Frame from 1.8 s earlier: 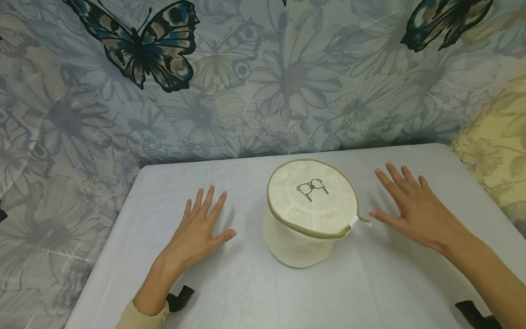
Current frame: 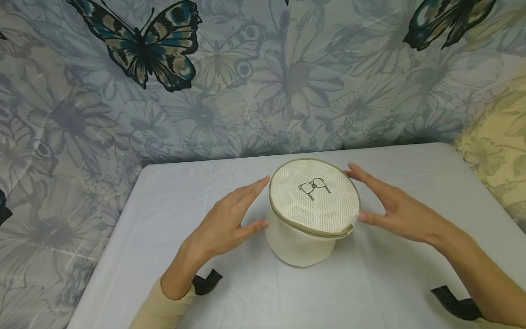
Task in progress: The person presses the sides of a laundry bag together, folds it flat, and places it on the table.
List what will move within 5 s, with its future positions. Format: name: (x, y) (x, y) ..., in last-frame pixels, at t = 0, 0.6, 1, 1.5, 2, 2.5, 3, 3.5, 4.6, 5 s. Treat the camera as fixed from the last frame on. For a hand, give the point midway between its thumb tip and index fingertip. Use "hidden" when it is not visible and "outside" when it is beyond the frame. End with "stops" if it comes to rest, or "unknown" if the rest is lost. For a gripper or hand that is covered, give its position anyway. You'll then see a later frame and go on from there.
round white mesh laundry bag: (311, 207) (312, 208) (311, 208) (309, 210) (305, 213) (305, 217) (304, 221) (304, 222) (303, 228) (303, 228)
left hand: (275, 202) (282, 200) (284, 201) (281, 200) (278, 200) (283, 206) (282, 207) (284, 206) (284, 210) (289, 215)
right hand: (360, 192) (356, 199) (354, 196) (351, 192) (348, 200) (344, 210) (339, 211) (340, 216) (339, 223) (338, 224)

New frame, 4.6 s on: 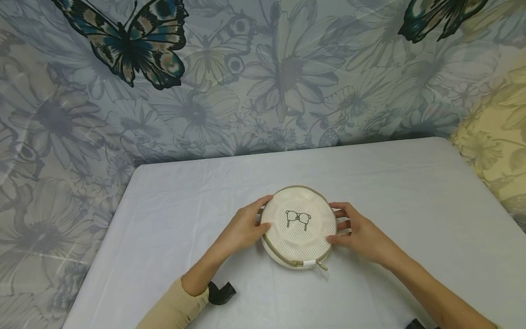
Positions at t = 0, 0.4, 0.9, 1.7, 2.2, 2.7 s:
left hand: (279, 210) (284, 214) (294, 227) (296, 235) stops
right hand: (334, 221) (334, 223) (318, 238) (315, 238) stops

